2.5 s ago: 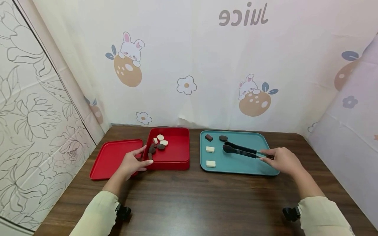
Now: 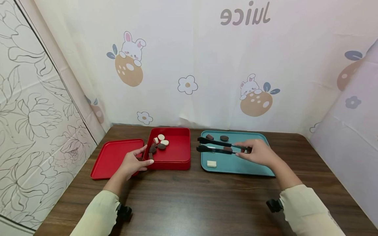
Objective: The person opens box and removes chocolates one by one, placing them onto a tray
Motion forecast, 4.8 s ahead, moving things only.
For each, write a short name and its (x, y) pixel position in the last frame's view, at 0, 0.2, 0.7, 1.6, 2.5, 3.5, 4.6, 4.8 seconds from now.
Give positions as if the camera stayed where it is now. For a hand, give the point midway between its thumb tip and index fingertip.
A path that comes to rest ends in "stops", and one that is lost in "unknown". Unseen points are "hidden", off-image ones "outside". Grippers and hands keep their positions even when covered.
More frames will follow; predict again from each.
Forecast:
black tongs: (223, 147) (218, 146) (202, 143) (184, 145) (177, 144) (178, 146) (186, 143) (189, 143)
oval dark chocolate: (161, 146) (161, 146) (161, 146) (161, 146) (161, 146) (162, 146) (169, 143) (171, 142)
right hand: (241, 151) (235, 149) (219, 145) (201, 146) (193, 145) (194, 147) (204, 146) (207, 146)

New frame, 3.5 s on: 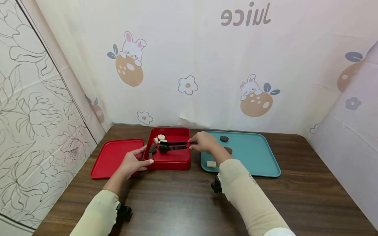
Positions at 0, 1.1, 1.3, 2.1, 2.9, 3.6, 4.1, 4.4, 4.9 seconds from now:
black tongs: (178, 146) (186, 143) (189, 143) (203, 145) (220, 145) (236, 145) (246, 145) (249, 146) (253, 148)
oval dark chocolate: (162, 146) (169, 143) (171, 142) (183, 140) (200, 137) (217, 135) (229, 134) (234, 134) (240, 137)
right hand: (194, 147) (204, 146) (207, 146) (221, 150) (239, 152) (256, 154) (265, 154) (268, 156) (271, 159)

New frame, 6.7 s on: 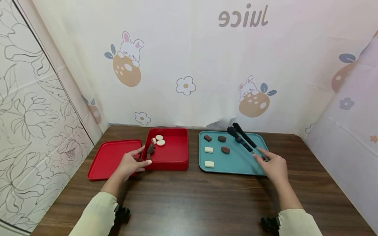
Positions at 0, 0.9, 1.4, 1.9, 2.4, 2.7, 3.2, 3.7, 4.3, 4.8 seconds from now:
black tongs: (247, 142) (226, 140) (211, 141) (194, 146) (182, 152) (176, 154) (170, 154) stops
right hand: (263, 151) (243, 149) (228, 148) (212, 149) (200, 150) (193, 151) (184, 154) (186, 153) (183, 154) (182, 155)

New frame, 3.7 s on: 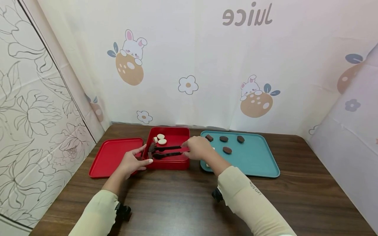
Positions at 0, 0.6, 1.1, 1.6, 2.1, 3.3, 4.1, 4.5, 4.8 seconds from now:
black tongs: (171, 151) (169, 153) (169, 153) (170, 151) (171, 150) (174, 148) (180, 147) (182, 146) (186, 146)
rectangular dark chocolate: (150, 155) (150, 155) (150, 155) (152, 152) (153, 152) (154, 151) (158, 147) (159, 145) (161, 144)
right hand: (188, 153) (185, 154) (184, 155) (186, 153) (188, 150) (191, 149) (197, 148) (201, 149) (205, 149)

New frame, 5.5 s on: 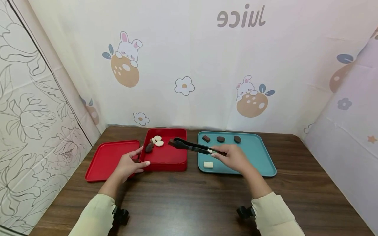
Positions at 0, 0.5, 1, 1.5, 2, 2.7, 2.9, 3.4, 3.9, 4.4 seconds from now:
black tongs: (199, 147) (214, 149) (230, 152) (243, 156) (251, 165) (253, 170) (253, 169) (252, 164) (243, 161) (234, 159)
rectangular dark chocolate: (172, 142) (187, 140) (203, 141) (215, 147) (224, 157) (226, 164) stops
right hand: (217, 153) (232, 155) (248, 159) (262, 163) (271, 171) (274, 177) (274, 176) (272, 171) (261, 168) (251, 166)

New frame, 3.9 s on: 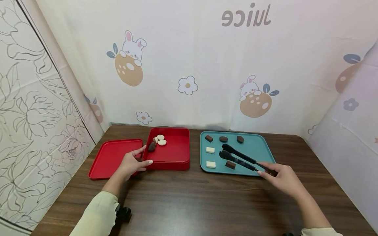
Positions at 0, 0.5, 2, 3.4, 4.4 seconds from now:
black tongs: (246, 161) (237, 159) (197, 147) (180, 141) (173, 143)
right hand: (265, 169) (254, 167) (213, 151) (195, 142) (190, 145)

